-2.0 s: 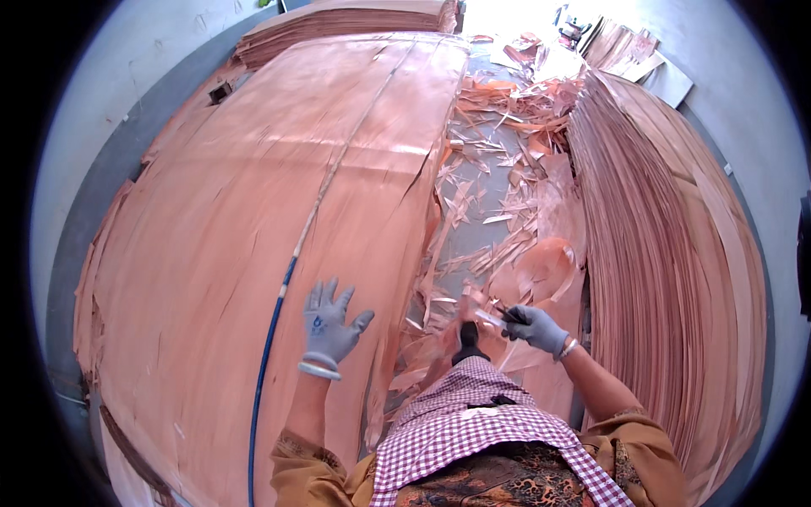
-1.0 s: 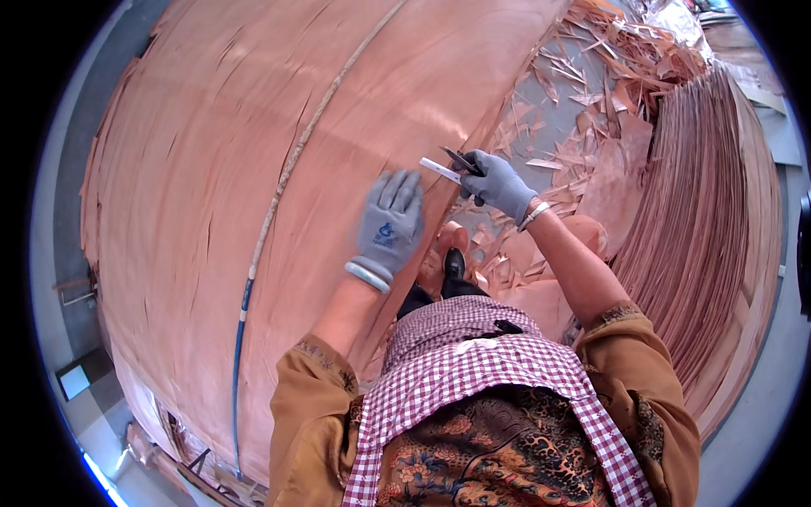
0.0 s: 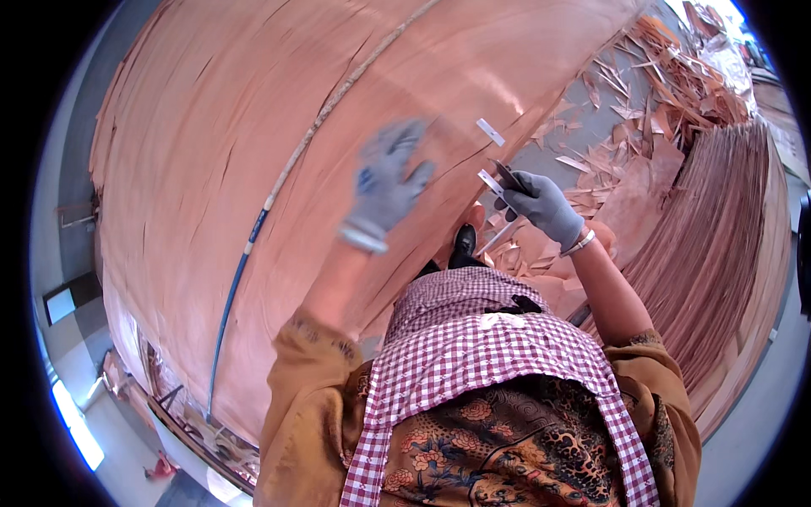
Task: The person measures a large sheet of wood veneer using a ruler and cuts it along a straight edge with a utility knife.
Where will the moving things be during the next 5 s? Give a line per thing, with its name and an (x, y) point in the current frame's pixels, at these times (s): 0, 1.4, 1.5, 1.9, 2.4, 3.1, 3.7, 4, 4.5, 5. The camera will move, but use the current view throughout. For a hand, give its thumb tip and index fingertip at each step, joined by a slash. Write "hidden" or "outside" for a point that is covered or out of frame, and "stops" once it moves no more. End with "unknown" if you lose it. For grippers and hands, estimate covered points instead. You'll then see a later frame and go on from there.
dark utility knife: (509, 177) (428, 149) (432, 144) (347, 57) (333, 93) (357, 100) (326, 140) (285, 191) (308, 209) (188, 210)
long blue and white pole: (275, 191) (273, 190) (276, 189) (354, 246) stops
white veneer tape strip: (493, 185) (414, 163) (415, 156) (341, 77) (387, 121) (388, 126) (347, 163) (307, 206) (346, 227) (204, 222)
left hand: (434, 178)/(426, 135) (270, 219)/(264, 211) (271, 219)/(264, 210) (302, 181)/(287, 157) (334, 136)/(312, 107) (338, 134)/(318, 107) (333, 169)/(312, 137) (285, 258)/(256, 239) (308, 234)/(288, 209) (203, 268)/(192, 257)
right hand: (499, 195)/(494, 193) (435, 169)/(431, 162) (438, 164)/(434, 158) (352, 74)/(354, 76) (341, 107)/(350, 105) (362, 117)/(369, 120) (325, 155)/(332, 159) (295, 204)/(297, 200) (315, 225)/(325, 223) (195, 221)/(201, 218)

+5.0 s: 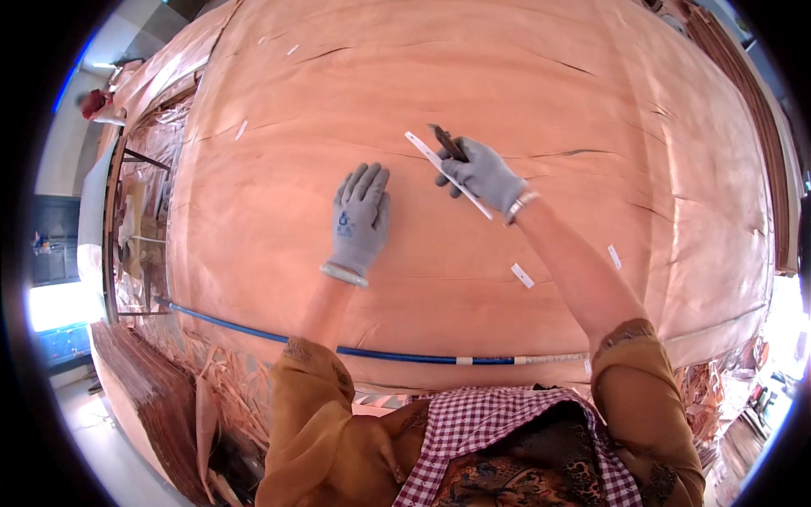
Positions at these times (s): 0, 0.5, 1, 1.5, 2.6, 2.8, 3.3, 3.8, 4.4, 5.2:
dark utility knife: (450, 144) (440, 148) (425, 212) (621, 178) (657, 221) (663, 227) (680, 188) (674, 185) (681, 200) (599, 160)
white veneer tape strip: (449, 176) (453, 187) (412, 219) (602, 183) (641, 225) (643, 228) (660, 185) (655, 192) (662, 192) (662, 192)
left hand: (388, 199)/(389, 174) (418, 184)/(419, 153) (411, 193)/(421, 163) (529, 190)/(541, 164) (638, 233)/(649, 214) (637, 233)/(648, 211) (640, 205)/(647, 178) (657, 202)/(663, 185) (589, 163)/(593, 141) (492, 183)/(497, 148)
right hand: (446, 165)/(447, 166) (435, 166)/(448, 170) (438, 228)/(441, 229) (614, 191)/(610, 192) (651, 229)/(651, 235) (656, 233)/(656, 244) (672, 195)/(669, 196) (664, 195)/(663, 199) (670, 204)/(674, 213) (596, 171)/(600, 169)

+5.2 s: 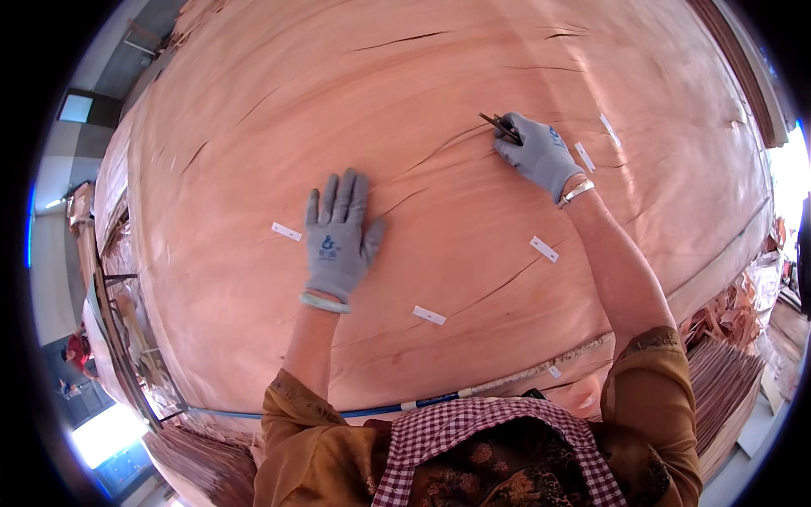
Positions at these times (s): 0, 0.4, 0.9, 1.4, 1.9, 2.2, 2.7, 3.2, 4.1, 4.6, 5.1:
dark utility knife: (502, 128) (605, 227) (587, 342) (557, 294) (453, 391) (348, 410) (264, 407) (208, 400) (208, 407) (235, 412) (221, 410)
long blue and white pole: (485, 387) (485, 387) (489, 371) (454, 305) (486, 291) stops
left hand: (376, 218)/(364, 179) (380, 223)/(366, 189) (397, 408)/(395, 396) (357, 436)/(343, 414) (354, 459)/(343, 453) (280, 446)/(273, 440) (230, 410)/(235, 404) (208, 404)/(217, 403) (211, 405)/(213, 405) (225, 412)/(229, 410) (219, 409)/(227, 404)
right hand: (502, 143)/(509, 137) (592, 246)/(587, 234) (590, 349)/(582, 341) (560, 311)/(550, 295) (451, 405)/(448, 388) (349, 422)/(351, 408) (269, 417)/(274, 408) (216, 406)/(222, 403) (212, 410)/(214, 401) (238, 416)/(239, 410) (225, 415)/(229, 406)

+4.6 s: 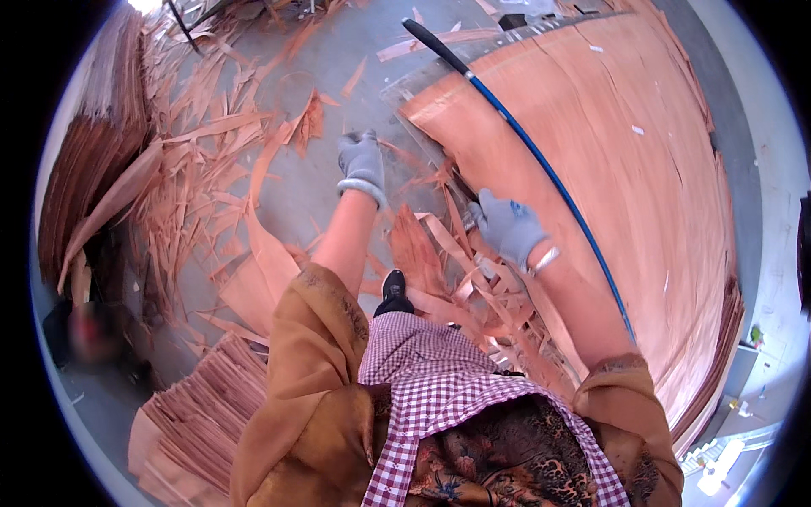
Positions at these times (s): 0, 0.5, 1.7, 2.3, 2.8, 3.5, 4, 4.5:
dark utility knife: (471, 196) (462, 166) (567, 356) (587, 388) (592, 418) (603, 435) (604, 447) (606, 462)
left hand: (366, 132)/(364, 136) (410, 136)/(403, 143) (454, 285)/(457, 290) (547, 327)/(541, 331) (555, 424)/(551, 417) (591, 431)/(587, 427) (593, 444)/(590, 438) (595, 452)/(594, 450)
right hand: (479, 210)/(486, 210) (474, 185)/(484, 188) (572, 373)/(574, 366) (588, 402)/(591, 397) (595, 427)/(594, 420) (602, 442)/(603, 438) (603, 454)/(604, 449) (605, 467)/(606, 463)

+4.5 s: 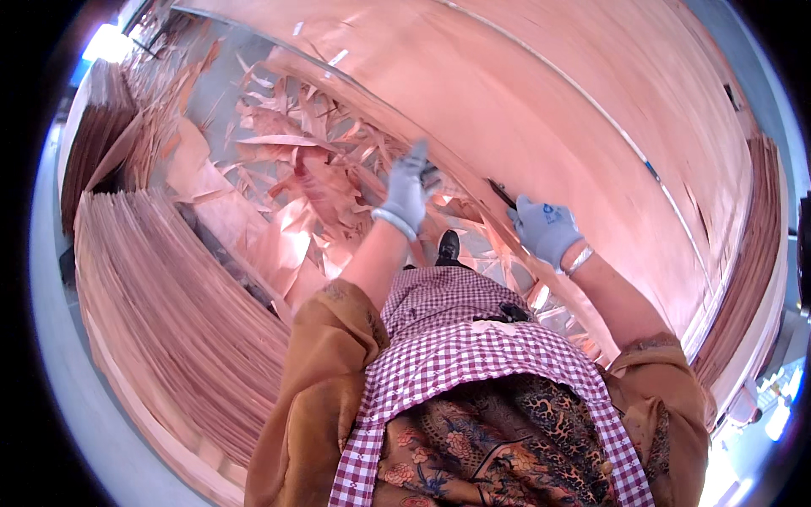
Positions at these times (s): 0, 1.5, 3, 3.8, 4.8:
dark utility knife: (503, 195) (550, 234) (625, 336) (662, 391) (638, 346)
long veneer offcut strip: (463, 184) (547, 263) (590, 313) (598, 329) (608, 332)
left hand: (418, 147)/(425, 151) (530, 239)/(527, 232) (598, 303)/(573, 284) (599, 307)/(588, 289) (610, 321)/(617, 311)
right hand: (511, 213)/(523, 214) (564, 256)/(569, 250) (631, 352)/(633, 347) (661, 398)/(662, 397) (642, 360)/(644, 356)

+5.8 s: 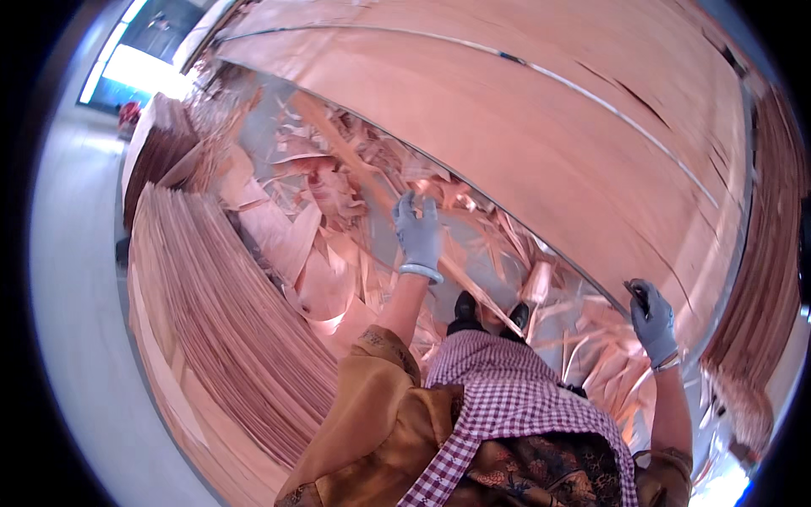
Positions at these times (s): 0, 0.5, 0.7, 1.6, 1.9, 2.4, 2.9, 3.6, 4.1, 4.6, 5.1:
dark utility knife: (637, 297) (623, 250) (579, 181) (544, 161) (533, 158) (587, 386) (613, 453) (625, 496) (652, 420) (638, 321) (648, 391)
long veneer offcut strip: (389, 205) (356, 174) (356, 174) (347, 177) (363, 190) (550, 345) (576, 460) hidden hidden hidden hidden
left hand: (428, 205)/(409, 197) (336, 198)/(333, 192) (330, 172)/(329, 168) (328, 154)/(327, 153) (355, 179)/(356, 180) (523, 358)/(552, 347) (640, 296)/(644, 274) (692, 278)/(699, 245) (670, 266)/(683, 233) (619, 259)/(614, 226) (646, 240)/(644, 207)
right hand: (639, 301)/(637, 285) (617, 252)/(619, 249) (573, 186)/(572, 185) (533, 162)/(546, 166) (524, 164)/(536, 166) (577, 407)/(589, 390) outside (614, 505)/(613, 504) (654, 427)/(652, 428) (629, 334)/(631, 321) (653, 396)/(652, 395)

